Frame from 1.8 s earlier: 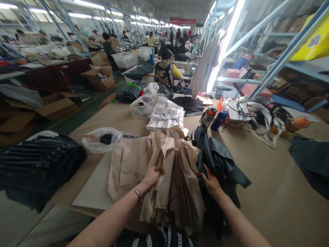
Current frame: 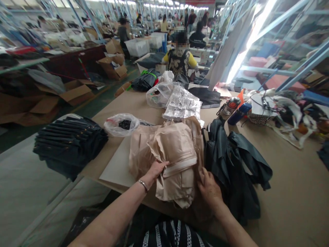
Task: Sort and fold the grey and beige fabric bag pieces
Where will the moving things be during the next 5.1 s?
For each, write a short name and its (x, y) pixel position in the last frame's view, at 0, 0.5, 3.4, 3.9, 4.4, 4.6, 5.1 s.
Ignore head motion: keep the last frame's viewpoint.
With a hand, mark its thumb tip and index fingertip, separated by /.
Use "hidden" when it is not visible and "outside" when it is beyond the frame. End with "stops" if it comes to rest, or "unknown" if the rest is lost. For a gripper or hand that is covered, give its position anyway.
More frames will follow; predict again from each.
beige fabric bag: (175, 161) (172, 160) (269, 221) (277, 198) (300, 200) stops
beige fabric bag: hidden hidden (190, 185) (190, 185) (182, 167) (180, 165) (176, 165)
left hand: (169, 162)/(167, 158) (156, 158)/(153, 156) (228, 154)/(231, 161) unknown
right hand: (200, 180)/(203, 169) (196, 155)/(199, 144) (268, 200)/(275, 209) (302, 189)/(285, 183) unknown

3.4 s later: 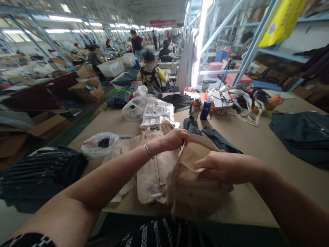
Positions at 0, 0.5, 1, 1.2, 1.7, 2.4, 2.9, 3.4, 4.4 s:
beige fabric bag: (198, 178) (221, 165) (233, 162) stops
beige fabric bag: (154, 175) (154, 175) (158, 166) (155, 165) (154, 167) (143, 169) (147, 171) (142, 169) (151, 178)
right hand: (202, 166)/(209, 171) (237, 154)/(231, 154) unknown

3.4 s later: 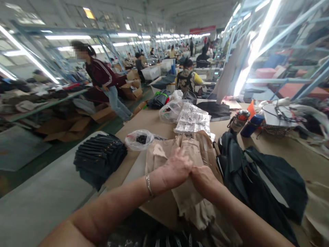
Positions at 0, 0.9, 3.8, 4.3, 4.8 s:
beige fabric bag: (188, 182) (186, 191) (305, 231) outside outside
beige fabric bag: hidden hidden (203, 200) (195, 186) (188, 184)
left hand: (188, 166)/(190, 167) (185, 177)/(185, 176) (250, 157)/(252, 155) (199, 179)/(203, 178) unknown
right hand: (192, 173)/(189, 176) (190, 185)/(187, 184) unknown

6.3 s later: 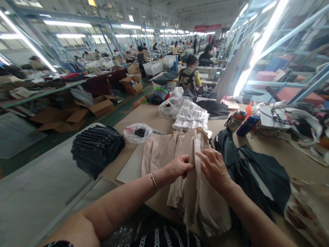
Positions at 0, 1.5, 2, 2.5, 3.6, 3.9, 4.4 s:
beige fabric bag: (202, 189) (207, 180) (228, 192) (323, 227) stops
beige fabric bag: hidden hidden hidden (186, 171) (186, 177) (181, 183) (178, 188)
left hand: (195, 167)/(192, 166) (187, 145)/(185, 148) unknown
right hand: (206, 162)/(199, 156) (207, 175)/(212, 181) (278, 163)/(270, 166) unknown

